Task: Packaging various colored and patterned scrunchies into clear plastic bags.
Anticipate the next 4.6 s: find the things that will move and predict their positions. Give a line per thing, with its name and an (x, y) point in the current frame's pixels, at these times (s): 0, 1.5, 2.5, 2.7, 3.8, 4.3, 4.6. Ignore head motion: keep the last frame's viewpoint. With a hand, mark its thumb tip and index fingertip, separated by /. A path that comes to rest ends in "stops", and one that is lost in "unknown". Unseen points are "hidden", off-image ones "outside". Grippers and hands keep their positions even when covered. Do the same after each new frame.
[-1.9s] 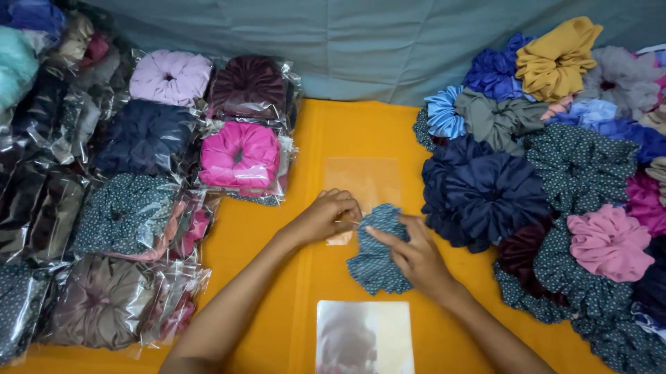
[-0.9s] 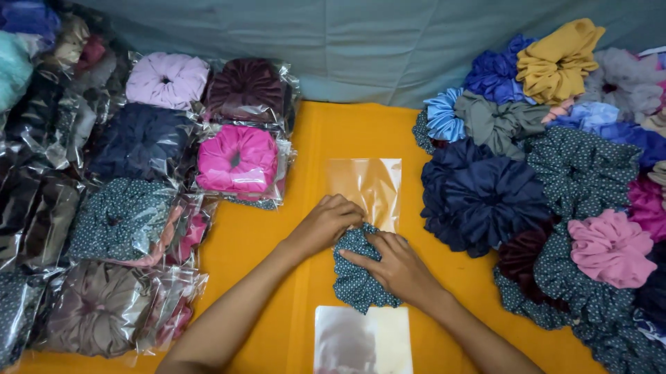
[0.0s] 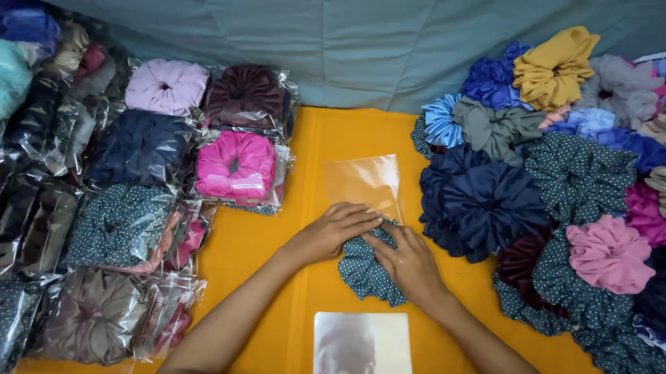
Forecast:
teal polka-dot scrunchie: (373, 263) (378, 225) (380, 208) (379, 200) (376, 184) stops
clear plastic bag: (364, 193) (382, 196) (376, 192) stops
left hand: (348, 229)/(380, 223) (348, 221)/(353, 216) (347, 214)/(347, 212) (349, 215)/(347, 212) (347, 215)/(352, 209) (348, 217)/(353, 210) (349, 221)/(355, 210)
right hand: (379, 252)/(365, 238) (385, 213)/(401, 198) (363, 230)/(366, 217) (365, 223)/(365, 198) (357, 208)/(353, 171) stops

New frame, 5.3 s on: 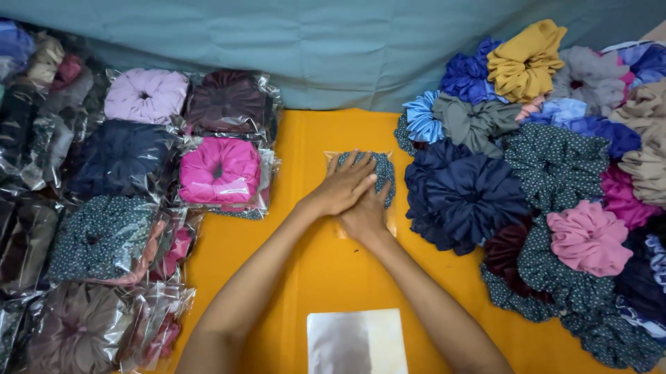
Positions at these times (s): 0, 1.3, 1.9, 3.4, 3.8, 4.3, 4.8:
left hand: (374, 177)/(377, 163) (374, 194)/(378, 163) (372, 192)/(383, 173) (367, 196)/(381, 174) (365, 201)/(379, 179) (375, 212)/(380, 179) (373, 213)/(380, 179)
right hand: (330, 199)/(336, 175) (338, 221)/(340, 197) (333, 222)/(336, 199) (399, 213)/(399, 200) (399, 215)/(397, 198) (403, 228)/(388, 222) (391, 228)/(386, 219)

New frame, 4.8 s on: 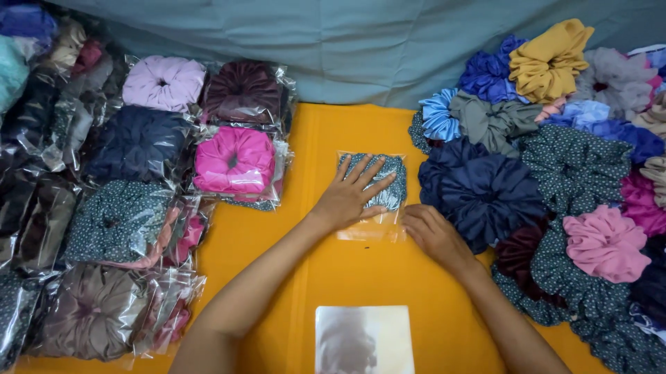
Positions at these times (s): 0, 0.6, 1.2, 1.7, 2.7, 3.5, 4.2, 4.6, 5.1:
teal polka-dot scrunchie: (374, 183) (373, 183) (372, 183) (375, 184) (375, 183) (376, 184) (373, 195) (367, 210) (367, 211)
clear plastic bag: (371, 193) (372, 190) (372, 188) (375, 186) (375, 185) (376, 185) (373, 193) (367, 210) (367, 211)
left hand: (385, 210)/(394, 176) (386, 211)/(394, 177) (374, 220)/(377, 212) (342, 229)/(350, 218) (348, 207)/(333, 199) (344, 215)/(352, 196) (350, 176)/(345, 168) (347, 187)/(335, 173) (374, 204)/(370, 176)
right hand: (403, 226)/(398, 217) (409, 221)/(404, 223) (406, 214)/(406, 212) (411, 209)/(411, 209) (410, 211)/(420, 209) (402, 225)/(400, 199) (415, 174)/(409, 175) (398, 185)/(400, 174) (396, 184)/(396, 175)

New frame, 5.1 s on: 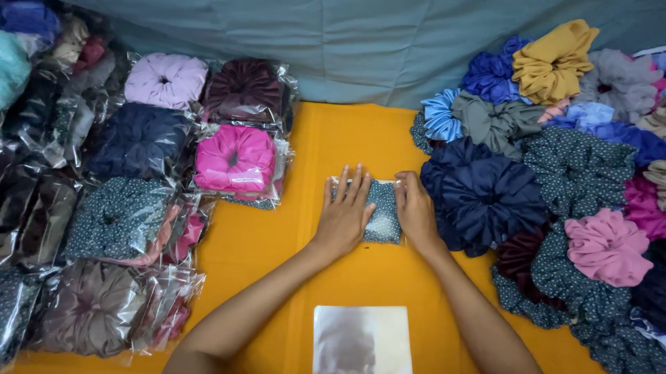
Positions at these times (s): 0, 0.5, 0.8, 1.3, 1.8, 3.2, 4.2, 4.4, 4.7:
teal polka-dot scrunchie: (367, 211) (368, 211) (369, 211) (369, 211) (367, 211) (370, 213) (364, 211) (345, 200) (276, 174)
clear plastic bag: (367, 211) (368, 211) (369, 211) (369, 211) (367, 211) (370, 213) (364, 211) (345, 200) (276, 174)
left hand: (374, 204)/(370, 176) (373, 206)/(368, 178) (372, 206)/(369, 179) (372, 206)/(368, 181) (367, 206)/(365, 195) (345, 197)/(344, 188) (341, 190)/(340, 184) (324, 174)/(321, 168) (253, 144)/(249, 135)
right hand: (396, 184)/(397, 175) (376, 213)/(376, 184) (374, 216)/(376, 186) (376, 217)/(376, 187) (374, 216)/(376, 187) (373, 223)/(389, 187) (374, 212)/(389, 183) (363, 200)/(377, 172) (305, 173)/(312, 140)

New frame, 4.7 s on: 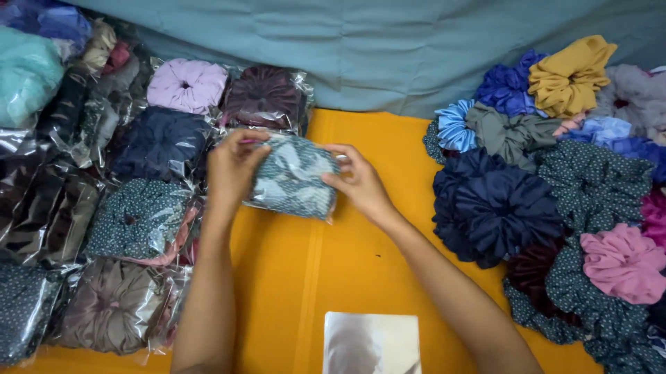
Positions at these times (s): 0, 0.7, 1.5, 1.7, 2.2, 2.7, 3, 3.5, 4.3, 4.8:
teal polka-dot scrunchie: (291, 178) (256, 159) (255, 157) stops
clear plastic bag: (291, 178) (256, 159) (255, 157) stops
navy blue scrunchie: (506, 212) (506, 212) (506, 212) (506, 212) (498, 207) (493, 208) (450, 205) (383, 204) (375, 200) (386, 187)
left hand: (272, 149)/(269, 139) (237, 140)/(233, 123) (265, 146)/(257, 125) (272, 144)/(272, 123) (400, 219)/(413, 212) (441, 217)/(443, 196) (423, 205)/(405, 170) (372, 200)/(357, 169) (354, 195)/(352, 175) (365, 209)/(369, 205)
right hand: (321, 178)/(328, 146) (280, 154)/(282, 124) (296, 158)/(298, 126) (326, 178)/(325, 148) (508, 201)/(531, 155) (513, 211)/(522, 160) (453, 206)/(467, 157) (397, 203)/(407, 167) (389, 225)/(385, 224) (395, 223)/(381, 200)

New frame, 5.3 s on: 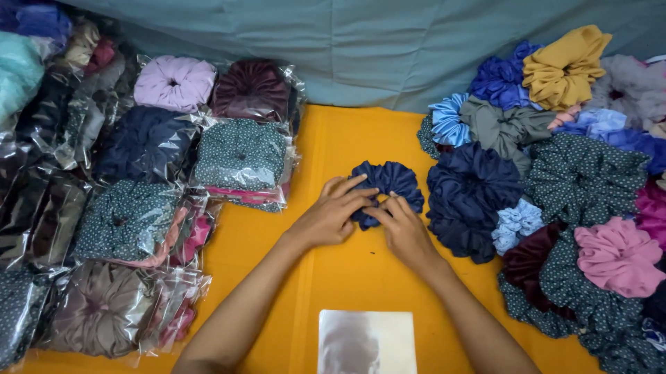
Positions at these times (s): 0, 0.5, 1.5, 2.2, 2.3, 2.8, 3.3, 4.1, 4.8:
navy blue scrunchie: (384, 194) (381, 193) (381, 185) (380, 183) (380, 183) (380, 184) stops
left hand: (349, 222)/(369, 207) (356, 215)/(361, 209) (358, 216)/(366, 202) (356, 211)/(362, 206) (356, 210)/(362, 208) (361, 215)/(365, 207) (360, 217)/(363, 202) (368, 225)/(365, 209) (354, 214)/(358, 211)
right hand: (384, 219)/(368, 212) (377, 223)/(379, 224) (366, 222)/(367, 208) (379, 216)/(374, 211) (388, 212)/(385, 211) (377, 218)/(377, 209) (377, 214)/(374, 207) (391, 211)/(385, 207) (390, 215)/(385, 209)

